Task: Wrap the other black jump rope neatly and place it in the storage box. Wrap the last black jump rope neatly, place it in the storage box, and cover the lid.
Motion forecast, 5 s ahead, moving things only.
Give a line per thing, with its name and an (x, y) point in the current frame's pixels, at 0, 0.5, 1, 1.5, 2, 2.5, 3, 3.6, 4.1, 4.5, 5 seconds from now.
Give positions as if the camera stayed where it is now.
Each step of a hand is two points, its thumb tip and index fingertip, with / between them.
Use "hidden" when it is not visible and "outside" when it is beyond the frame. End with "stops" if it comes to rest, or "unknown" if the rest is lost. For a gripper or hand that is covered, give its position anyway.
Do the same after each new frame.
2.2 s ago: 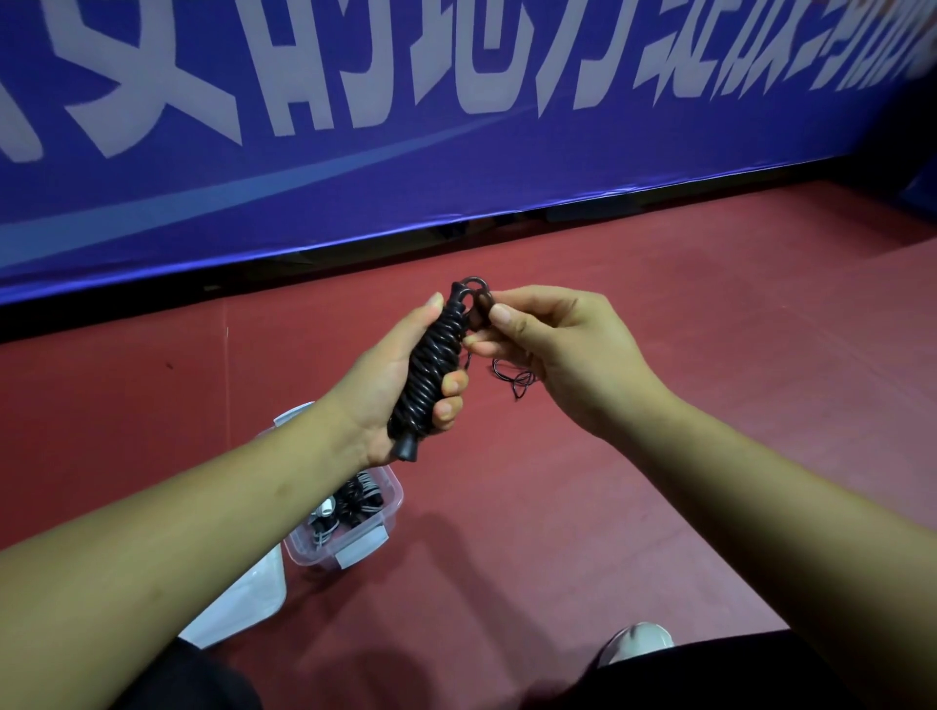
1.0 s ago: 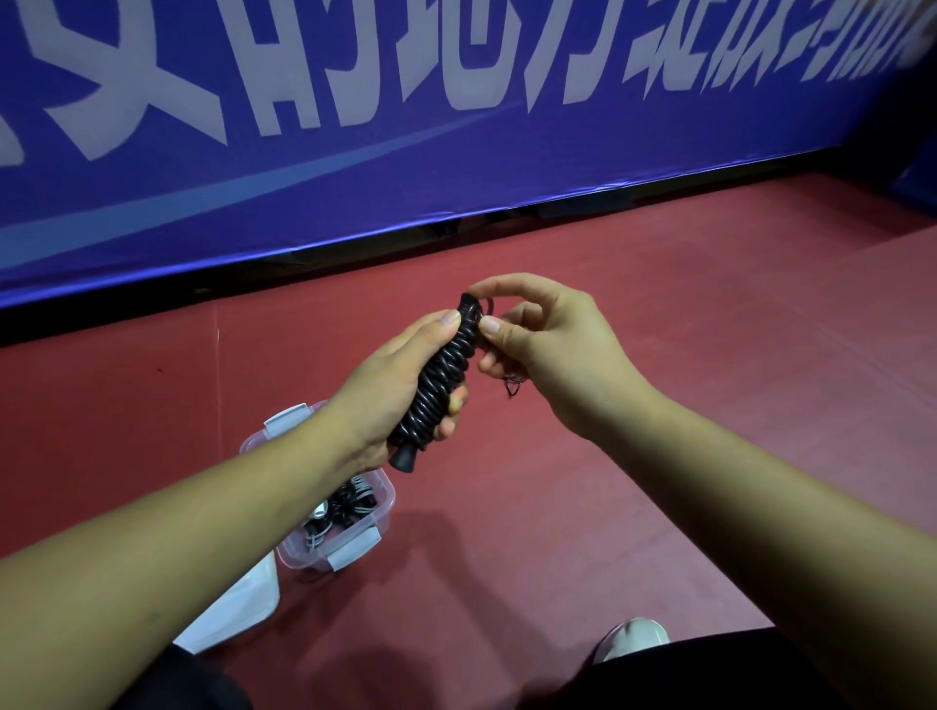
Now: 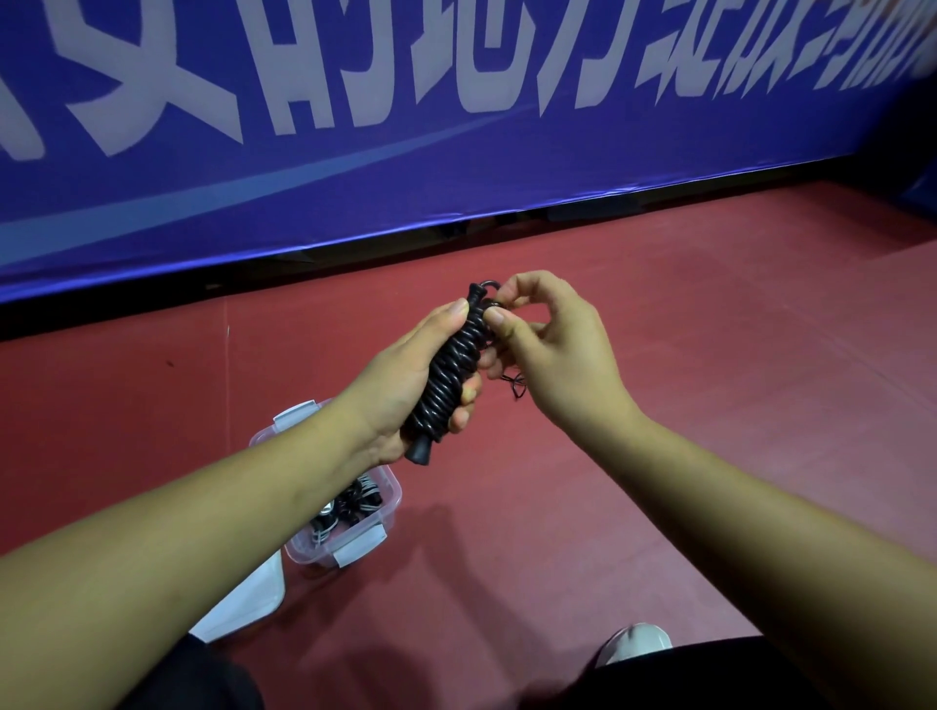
black jump rope: (449, 372) (454, 376) (447, 368) (418, 371) (363, 374) (304, 423) (320, 454) (337, 472) stops
black jump rope: (515, 385) (515, 385) (515, 385) (515, 385) (515, 385) (515, 385) (515, 385) (515, 385) (515, 385) (515, 385) (454, 314)
left hand: (469, 303)/(490, 335) (479, 310)/(492, 322) (477, 317)/(488, 315) (433, 328)/(452, 355) (352, 364)/(358, 377) (315, 441)/(303, 441) (312, 469)/(307, 450) (324, 401)/(325, 398) (386, 402)/(375, 403) (391, 434)/(381, 425) (439, 384)/(443, 381)
right hand: (495, 313)/(498, 307) (501, 312)/(500, 322) (518, 303)/(521, 298) (463, 296)/(471, 301) (370, 320)/(390, 307) (321, 419)/(313, 411) (333, 460)/(329, 449) (399, 399)/(402, 391) (449, 397)/(457, 386) (444, 410)/(453, 407) (474, 387)/(483, 396)

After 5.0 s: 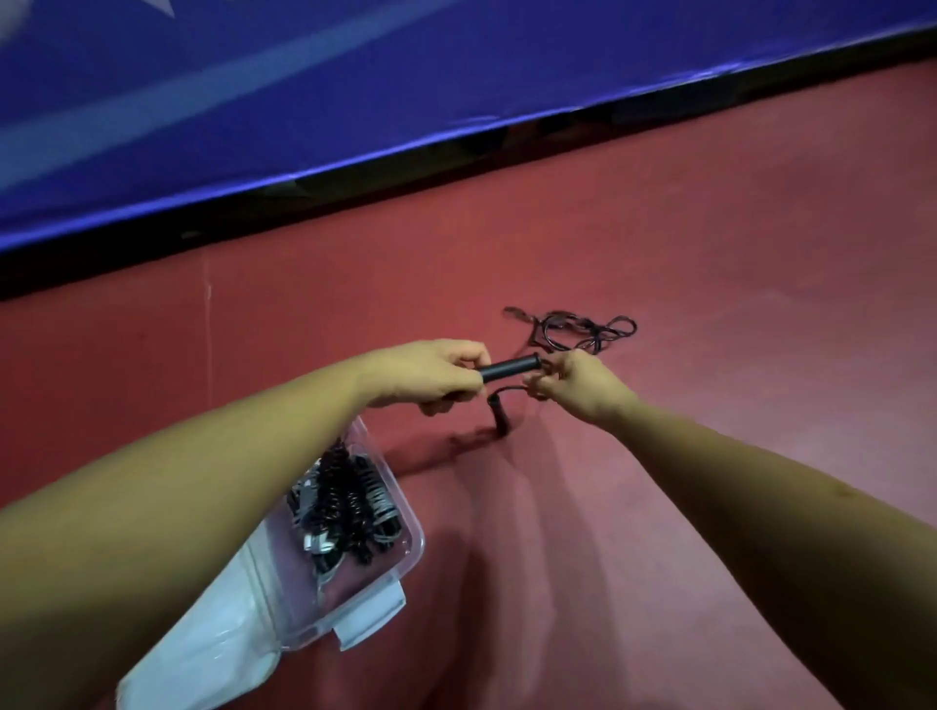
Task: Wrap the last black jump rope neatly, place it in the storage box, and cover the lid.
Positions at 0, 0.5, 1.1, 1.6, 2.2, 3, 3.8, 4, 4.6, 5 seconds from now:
black jump rope: (530, 359) (682, 368) (591, 579) (557, 509) (503, 463) (519, 489) (491, 590) (527, 587) (542, 551) (527, 620)
left hand: (475, 390)/(481, 387) (342, 8)/(269, 76) (503, 378)/(350, 361) (452, 493)/(400, 538) (164, 336)/(181, 326) (19, 229)/outside (526, 598)/(549, 576) (478, 530)/(447, 483) (464, 485)/(475, 532) (630, 530)/(628, 663)
right hand: (527, 383)/(541, 395) (678, 326)/(694, 375) (532, 632)/outside (480, 590)/outside (492, 450)/(578, 558) (634, 555)/(627, 559) (657, 535)/(614, 584) (700, 559)/(641, 591) outside outside/(584, 549)

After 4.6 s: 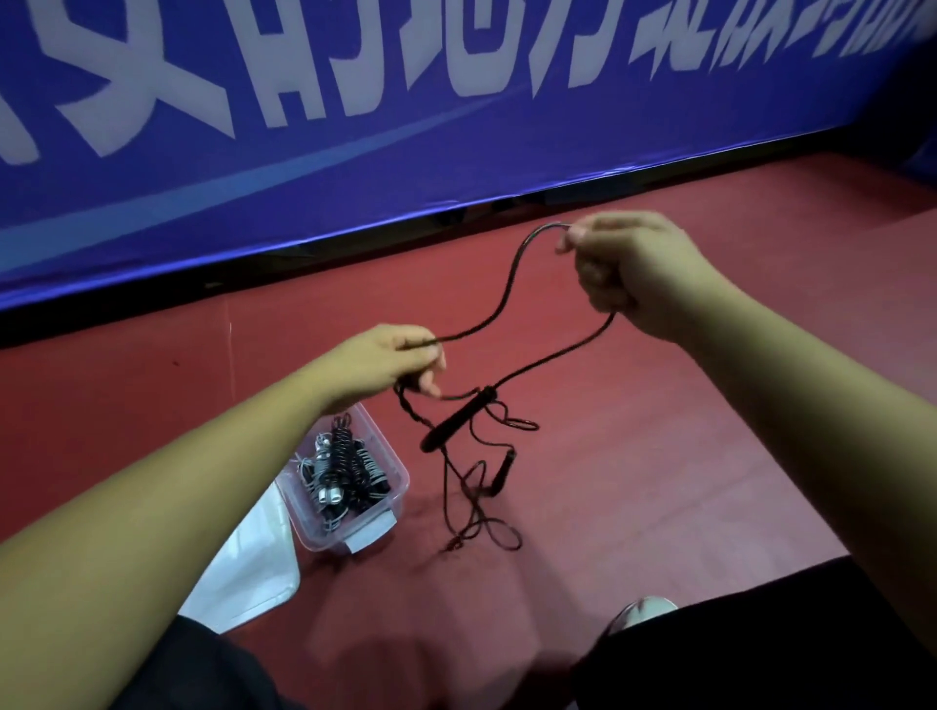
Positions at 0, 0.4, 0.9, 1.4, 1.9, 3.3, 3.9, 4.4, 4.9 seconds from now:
black jump rope: (471, 403) (462, 409) (463, 412) (452, 398) (538, 408) (567, 408) (569, 425) (516, 454) (539, 415)
left hand: (436, 355)/(440, 371) (477, 327)/(476, 356) (438, 360)/(439, 357) (437, 322)/(432, 312) (507, 433)/(501, 442) (365, 306)/(368, 328) (390, 283)/(391, 310) (527, 354)/(522, 375) (385, 340)/(383, 352)
right hand: (572, 239)/(563, 255) (490, 381)/(475, 359) (564, 273)/(563, 297) (497, 311)/(494, 333) (563, 270)/(558, 275) (580, 370)/(592, 383) (586, 389)/(599, 399) (516, 363)/(514, 375) (572, 384)/(592, 400)

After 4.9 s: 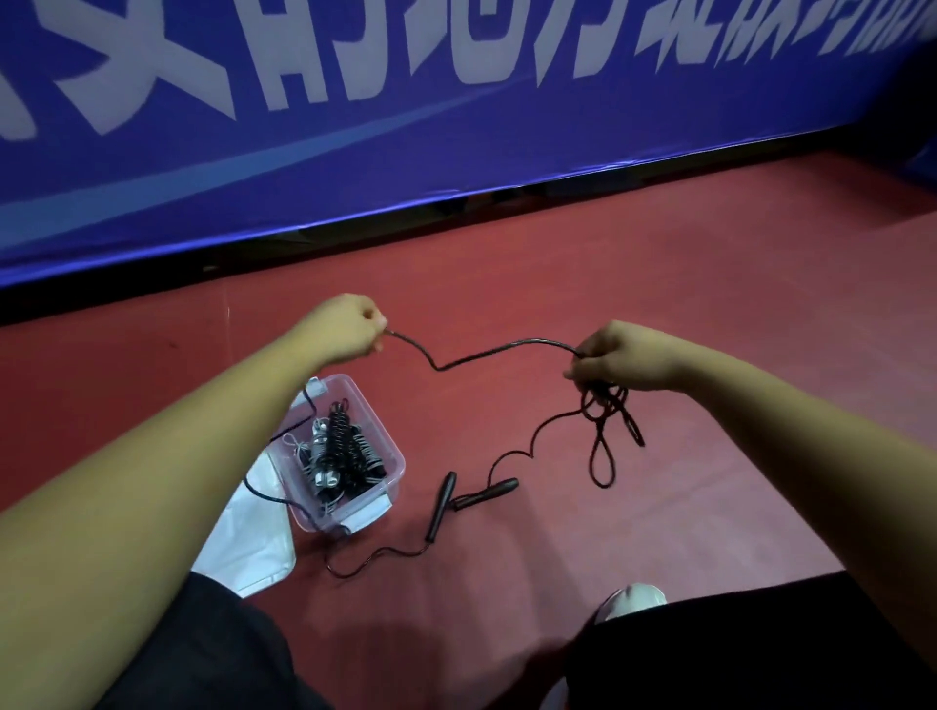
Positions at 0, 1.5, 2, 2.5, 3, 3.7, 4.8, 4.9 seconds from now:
black jump rope: (534, 403) (496, 388) (499, 394) (504, 428) (460, 420) (476, 461) (467, 453) (464, 466)
left hand: (384, 326)/(382, 338) (367, 306)/(373, 324) (483, 310)/(488, 331) (557, 367)/(555, 383) (353, 265)/(367, 293) (488, 404)/(497, 405) (501, 328)/(495, 358) (501, 364)/(487, 386)
right hand: (567, 373)/(586, 389) (585, 377)/(610, 382) (535, 342)/(533, 339) (515, 318)/(513, 322) (621, 349)/(615, 356) (582, 238)/(587, 241) (511, 340)/(510, 366) (527, 319)/(529, 336)

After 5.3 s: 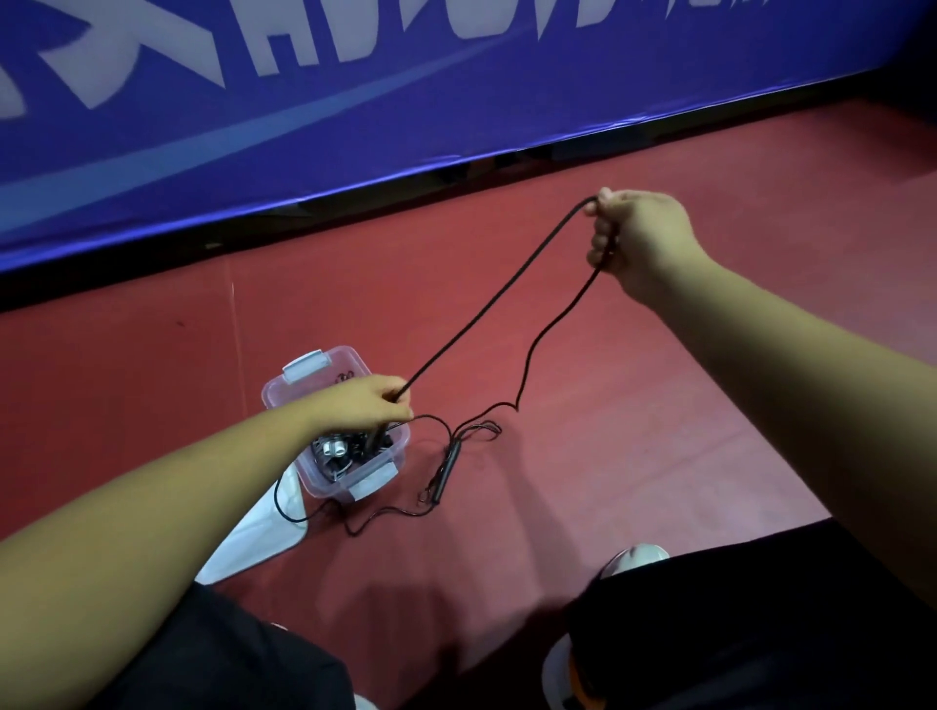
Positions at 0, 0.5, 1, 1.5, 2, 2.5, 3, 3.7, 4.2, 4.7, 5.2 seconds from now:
black jump rope: (468, 410) (442, 409) (412, 419) (415, 416) (433, 386) (424, 398) (455, 360) (480, 379) (495, 351) (502, 315) (475, 279)
left hand: (409, 419)/(399, 418) (410, 367)/(407, 375) (395, 366)/(396, 373) (398, 366)/(401, 370) (422, 297)/(427, 297) (412, 332)/(421, 348) (458, 319)/(478, 329) (498, 350)/(506, 367) (486, 309)/(529, 355) (499, 343)/(513, 337) (424, 234)/(427, 226)
right hand: (602, 196)/(591, 209) (543, 301)/(556, 300) (451, 483)/(429, 471) (442, 474)/(441, 470) (512, 373)/(527, 383) (503, 347)/(510, 361) (480, 308)/(498, 320) (482, 282)/(511, 321) (504, 265)/(533, 289) (536, 207)/(549, 264) (523, 269)/(512, 286)

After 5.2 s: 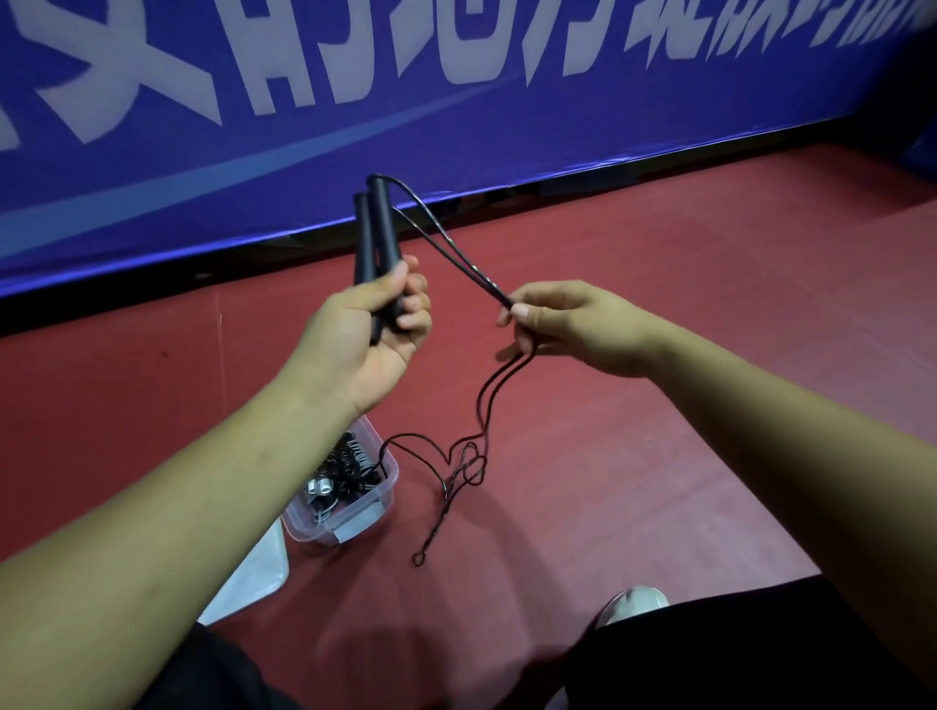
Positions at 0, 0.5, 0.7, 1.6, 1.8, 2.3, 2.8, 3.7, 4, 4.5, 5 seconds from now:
black jump rope: (468, 322) (448, 327) (426, 335) (406, 359) (393, 364) (464, 340) (505, 345) (469, 319) (443, 344) (461, 382) (501, 426)
left hand: (417, 279)/(420, 269) (379, 262)/(377, 260) (367, 253)/(384, 252) (400, 263)/(397, 272) (366, 273)/(356, 279) (422, 364)/(416, 355) (492, 405)/(453, 405) (427, 343)/(417, 328) (374, 330)/(350, 293) (395, 391)/(395, 368) (477, 454)/(465, 438)
right hand: (516, 311)/(505, 328) (477, 339)/(457, 350) (453, 352)/(437, 373) (422, 383)/(406, 408) (424, 408)/(410, 422) (501, 288)/(505, 312) (539, 288)/(548, 309) (500, 330)/(497, 355) (496, 359)/(491, 387) (463, 368)/(463, 384) (491, 319)/(489, 308)

